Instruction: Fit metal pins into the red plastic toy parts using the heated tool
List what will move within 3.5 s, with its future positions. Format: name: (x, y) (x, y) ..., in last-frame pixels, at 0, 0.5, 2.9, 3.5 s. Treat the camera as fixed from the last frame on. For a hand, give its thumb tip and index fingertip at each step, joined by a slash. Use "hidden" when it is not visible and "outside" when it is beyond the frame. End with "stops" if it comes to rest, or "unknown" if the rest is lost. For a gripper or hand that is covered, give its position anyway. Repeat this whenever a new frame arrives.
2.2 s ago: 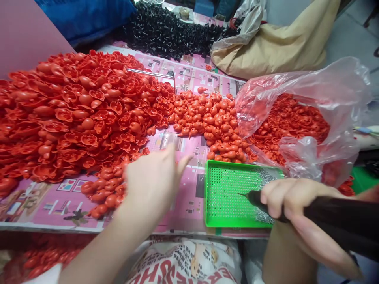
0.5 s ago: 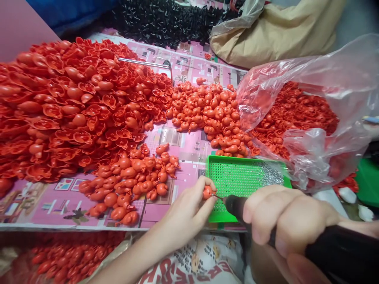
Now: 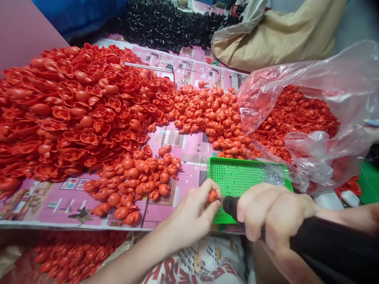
black electric screwdriver tool: (317, 241) (352, 260) hidden (329, 188)
left hand: (219, 201)/(220, 203) (208, 201)/(205, 205) (212, 206)/(213, 208) (193, 144)/(188, 132)
right hand: (284, 251)/(280, 256) outside/(321, 268) unknown

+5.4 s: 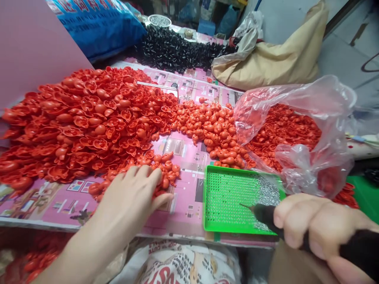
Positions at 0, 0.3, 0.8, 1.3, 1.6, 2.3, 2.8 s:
black electric screwdriver tool: hidden (345, 235) (333, 220) (308, 213) (300, 208) (280, 198) (266, 195)
left hand: (170, 186)/(159, 184) (214, 129)/(208, 112) (222, 132)/(218, 126) (187, 139)/(180, 137) (189, 158)/(182, 151) (200, 202)/(198, 211) (203, 204)/(204, 210)

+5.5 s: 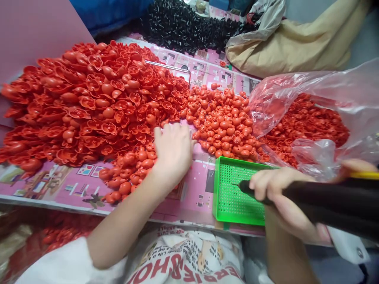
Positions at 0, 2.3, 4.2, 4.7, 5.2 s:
black electric screwdriver tool: (320, 200) (321, 212) (296, 228) (314, 216) (326, 208)
red plastic toy part: hidden (198, 137) (198, 137) (198, 137) (197, 126)
left hand: (191, 141)/(184, 132) (185, 160)/(180, 147) (213, 201)/(217, 201) (179, 163)/(171, 165) (202, 138)/(200, 135)
right hand: (271, 192)/(271, 199) (284, 206)/(287, 216) (283, 221)/(313, 226) unknown

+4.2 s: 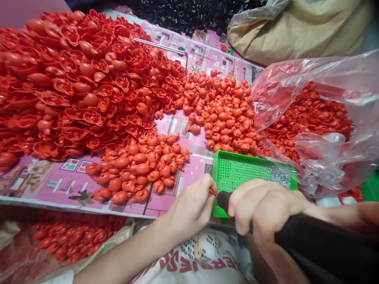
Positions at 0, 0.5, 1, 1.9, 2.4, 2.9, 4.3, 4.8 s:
black electric screwdriver tool: (314, 241) (328, 221) (337, 209) (322, 247) hidden hidden (332, 255) (349, 266)
red plastic toy part: (194, 129) (194, 129) (193, 117) (213, 193) (214, 197) hidden hidden hidden
red plastic toy part: hidden hidden hidden (193, 118) (193, 118) (193, 118) (212, 194) (215, 200)
left hand: (210, 197)/(214, 197) (173, 157)/(164, 160) (200, 130)/(197, 127) (220, 198)/(221, 198) (218, 200)/(222, 202) (170, 142)/(159, 137) (223, 195)/(217, 196) (219, 204)/(221, 206)

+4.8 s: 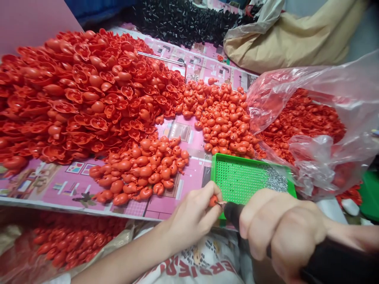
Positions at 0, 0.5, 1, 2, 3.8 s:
black electric screwdriver tool: (327, 252) (344, 262) (339, 179) (313, 197) (335, 203)
left hand: (217, 205)/(219, 207) (188, 179)/(181, 184) (192, 116)/(193, 113) (220, 193)/(218, 193) (204, 154)/(208, 146)

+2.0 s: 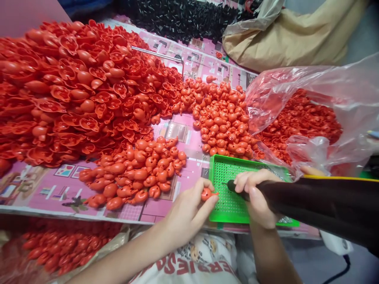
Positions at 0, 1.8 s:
black electric screwdriver tool: (314, 204) (336, 210)
left hand: (217, 196)/(215, 196) (202, 155)/(206, 146)

